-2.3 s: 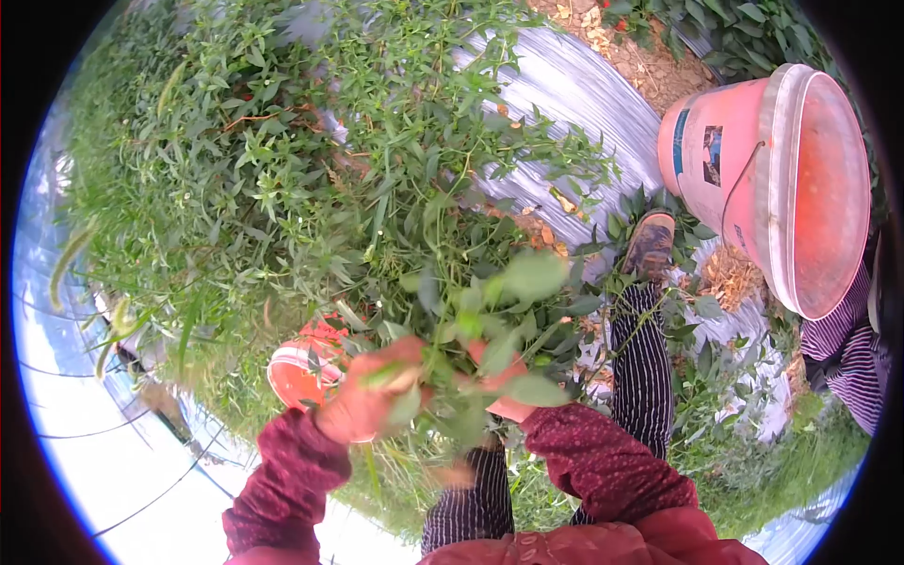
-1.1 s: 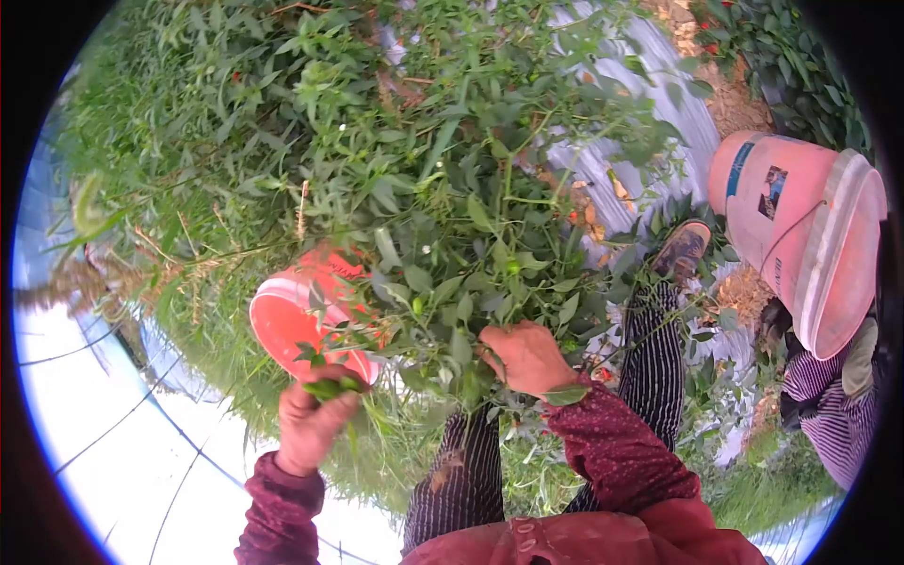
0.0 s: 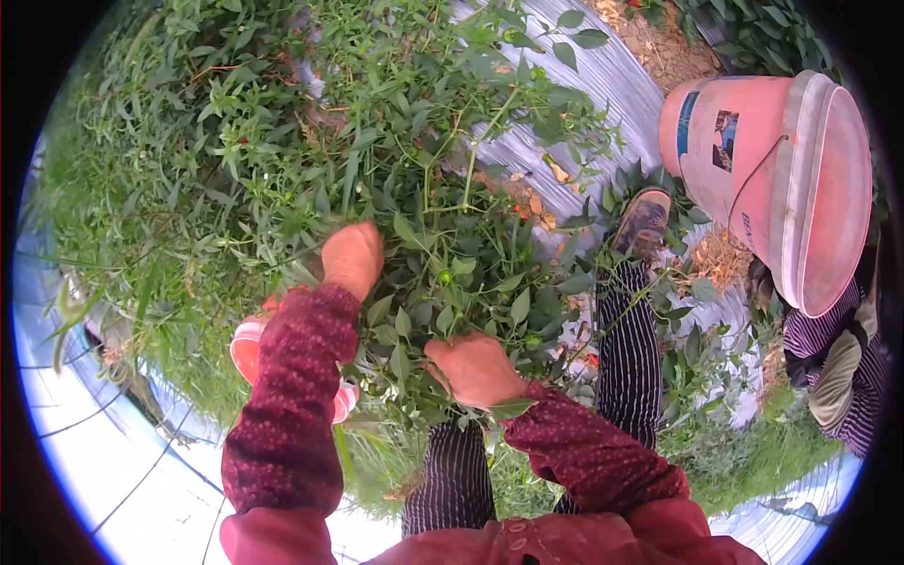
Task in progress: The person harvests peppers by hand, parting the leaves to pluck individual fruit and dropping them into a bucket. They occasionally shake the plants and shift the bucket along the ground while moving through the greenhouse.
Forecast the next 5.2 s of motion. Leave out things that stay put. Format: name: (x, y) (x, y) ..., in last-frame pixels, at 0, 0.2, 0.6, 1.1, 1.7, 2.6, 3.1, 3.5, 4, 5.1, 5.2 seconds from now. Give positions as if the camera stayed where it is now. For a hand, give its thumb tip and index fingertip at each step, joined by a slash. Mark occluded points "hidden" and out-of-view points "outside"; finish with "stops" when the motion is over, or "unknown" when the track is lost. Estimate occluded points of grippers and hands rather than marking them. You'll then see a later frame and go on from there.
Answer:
leafy pepper plant: (452, 297) (455, 295) (456, 295) (460, 294) (444, 295) (496, 198) (537, 260) (539, 291) (541, 301) (543, 322) (549, 319)
left hand: (374, 247)/(370, 239) (384, 235)/(373, 232) (380, 243)/(374, 235) (387, 243)/(379, 233) (381, 320)/(383, 304) (490, 173)/(488, 158) (495, 278)/(523, 234) (493, 297)/(527, 269) (517, 317)/(547, 270) (502, 322)/(533, 283) (502, 322)/(536, 285)
right hand: (434, 369)/(443, 358) (433, 369)/(444, 358) (434, 371)/(446, 358) (439, 369)/(449, 361) (437, 370)/(446, 360) (454, 356)/(441, 317) (639, 376)/(639, 325) (549, 247)/(553, 226) (518, 383)/(534, 358) (652, 362)/(657, 336) (651, 378)/(662, 359)

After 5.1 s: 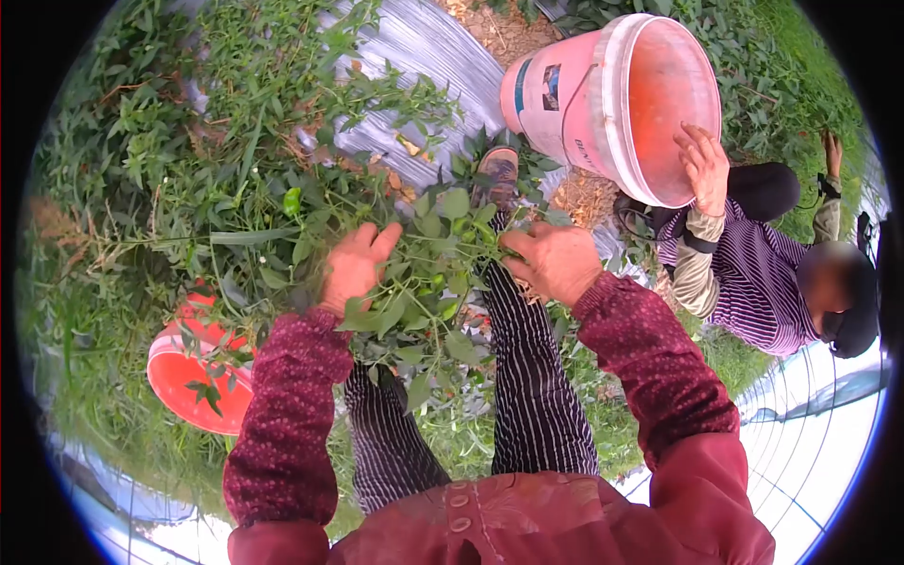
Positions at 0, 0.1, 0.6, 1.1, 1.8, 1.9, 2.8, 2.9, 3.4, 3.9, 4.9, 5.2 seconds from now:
leafy pepper plant: (417, 275) (422, 272) (397, 260) (382, 255) (386, 241) (376, 254) (376, 254) (376, 254) (376, 254) (376, 254) hidden hidden
handful of green peppers: hidden hidden hidden (334, 216) (402, 308) (410, 296) (190, 410) (196, 390) hidden hidden hidden hidden
left hand: (375, 268)/(394, 226) (376, 270)/(398, 230) (375, 294)/(401, 242) (407, 268)/(408, 248) (398, 280)/(406, 250) (384, 277)/(389, 231) (197, 408)/(192, 396) (194, 409)/(189, 398) (228, 398)/(225, 385) (348, 400)/(341, 365) (476, 434)/(470, 375) (468, 462)/(472, 416)
right hand: (513, 267)/(512, 244) (518, 282)/(524, 265) (403, 220)/(392, 215) (322, 235)/(344, 215) (408, 303)/(382, 287) (421, 290)/(389, 272) (195, 435)/(191, 390) (208, 416)/(199, 377) (325, 314)/(322, 299) (563, 261)/(550, 221) (658, 43)/(685, 21) (697, 73)/(700, 34)

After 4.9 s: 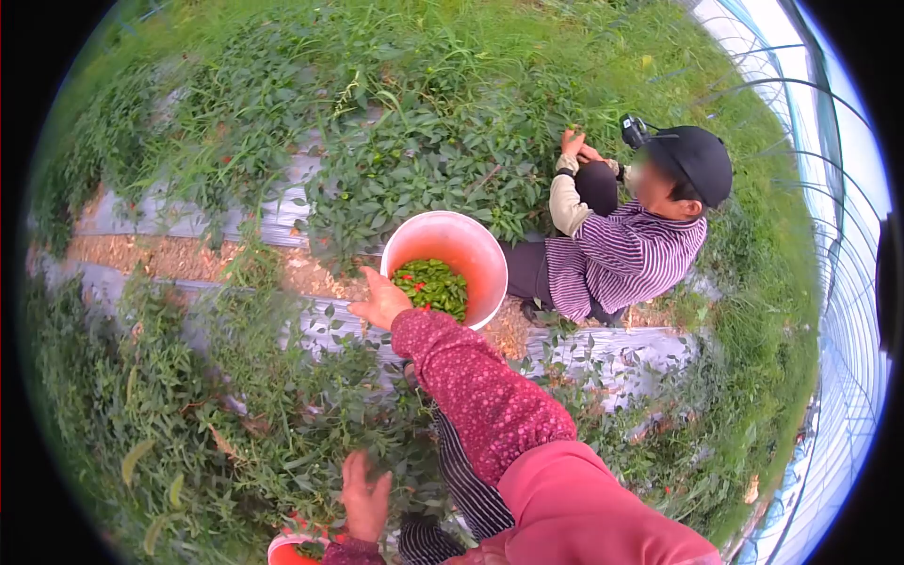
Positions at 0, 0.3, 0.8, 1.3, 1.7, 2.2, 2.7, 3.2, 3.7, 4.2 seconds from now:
left hand: (388, 478)/(364, 453) (390, 491)/(369, 465) (388, 500)/(372, 481) (400, 485)/(386, 467) (399, 478)/(382, 461) (391, 486)/(374, 471) (372, 524)/(353, 508) outside outside outside
right hand: (351, 310)/(366, 268) (349, 324)/(358, 285) (485, 242)/(477, 250) (475, 255)/(469, 263) (411, 303)/(409, 312) (368, 258)/(367, 259) (386, 438)/(386, 437) (364, 490)/(362, 483) (383, 508)/(381, 498) (420, 489)/(416, 479)

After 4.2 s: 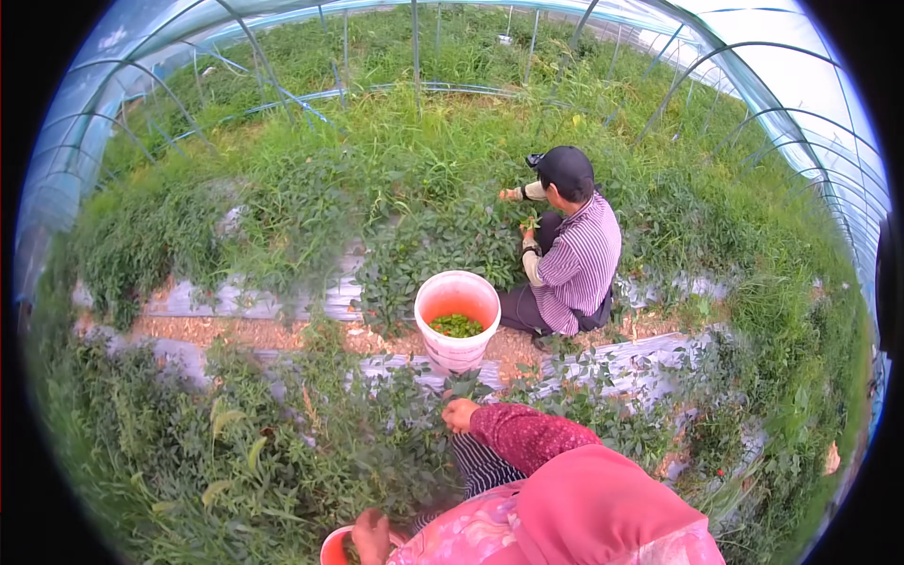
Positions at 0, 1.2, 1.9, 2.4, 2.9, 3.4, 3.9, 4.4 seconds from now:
left hand: (380, 519)/(372, 512) (375, 551)/(369, 545) (376, 531)/(370, 528) (376, 540)/(372, 536) (377, 549)/(370, 545) (377, 553)/(372, 550) (377, 560)/(370, 553) (368, 545)/(365, 541)
right hand: (443, 418)/(441, 417) (437, 460)/(438, 458) (422, 428)/(421, 422) (408, 429)/(409, 429) (415, 437)/(416, 435) (416, 444)/(417, 442) (419, 450)/(421, 449) (264, 380)/(259, 372)

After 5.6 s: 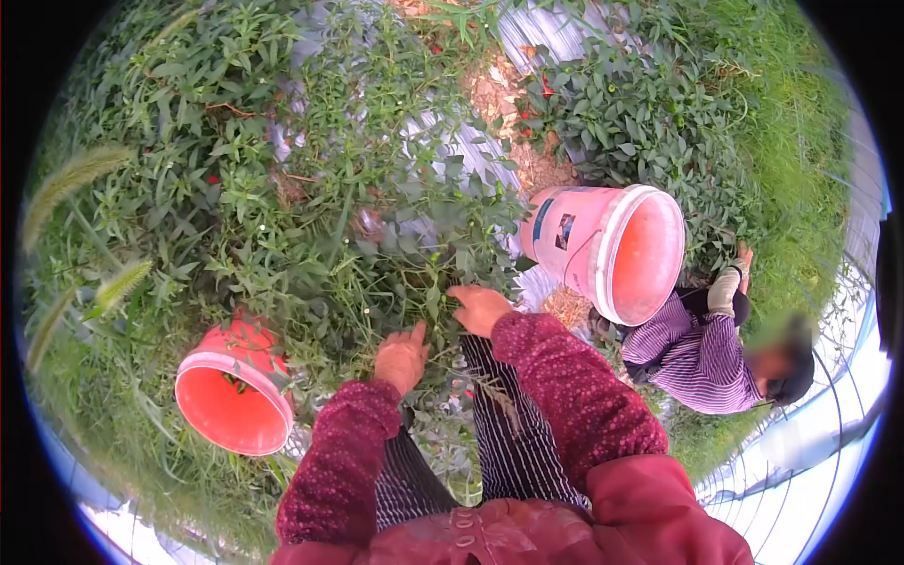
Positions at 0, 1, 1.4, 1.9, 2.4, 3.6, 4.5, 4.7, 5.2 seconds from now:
red-orange plastic bucket: (236, 387) (236, 387) (236, 387) (236, 387) (236, 387) (242, 403) (291, 432) (276, 433) (268, 405)
left hand: (425, 349)/(418, 323) (381, 416)/(383, 398) (262, 356)/(257, 342) (289, 376)/(277, 330) (272, 381)/(278, 347) (198, 424)/(201, 407) (246, 455)/(243, 439) (238, 441)/(238, 432) (261, 334)/(256, 329)
right hand: (460, 310)/(452, 290) (329, 369)/(301, 347) (331, 376)/(303, 358) (368, 397)/(343, 391) (414, 368)/(405, 366) (399, 383)/(383, 376) (387, 381)/(374, 375) (382, 383)/(369, 377) (397, 386)/(390, 383)

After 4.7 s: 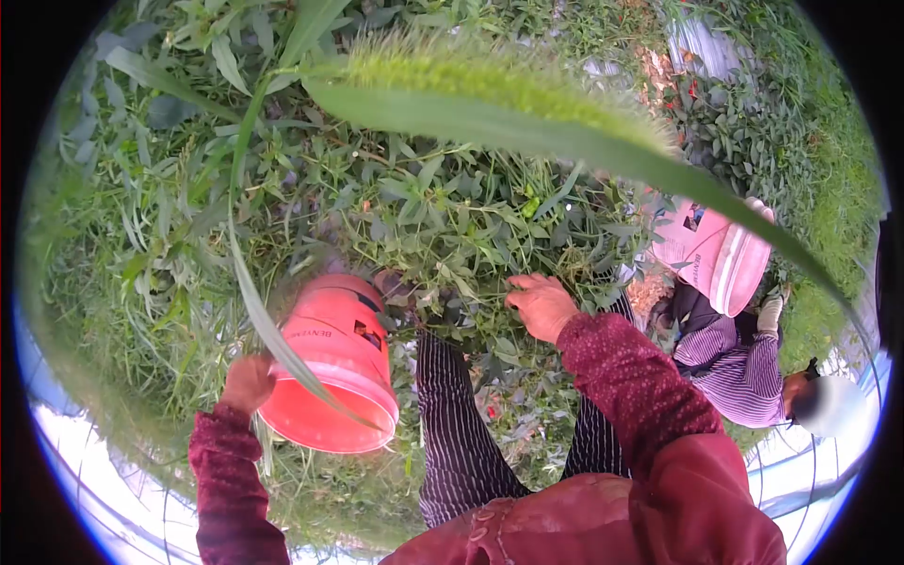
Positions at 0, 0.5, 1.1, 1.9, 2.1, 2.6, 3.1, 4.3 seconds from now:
red-orange plastic bucket: (331, 364) (392, 306) stops
leafy pepper branch: hidden (390, 230) (348, 246) (439, 204) (433, 232) (424, 294) (447, 343) (453, 363)
left hand: (271, 368)/(272, 354) (355, 221)/(343, 214) (291, 230)/(293, 217) (418, 181)/(426, 171) (402, 242)/(409, 224) (438, 362)/(441, 330) (472, 384)/(474, 346) (437, 325)/(424, 317)
right hand: (531, 315)/(510, 305) (530, 324)/(521, 319) (535, 311)/(531, 308) (518, 314)/(513, 308) (518, 308)/(511, 301) (472, 320)/(453, 293) (457, 347)/(436, 314) (465, 369)/(451, 363)

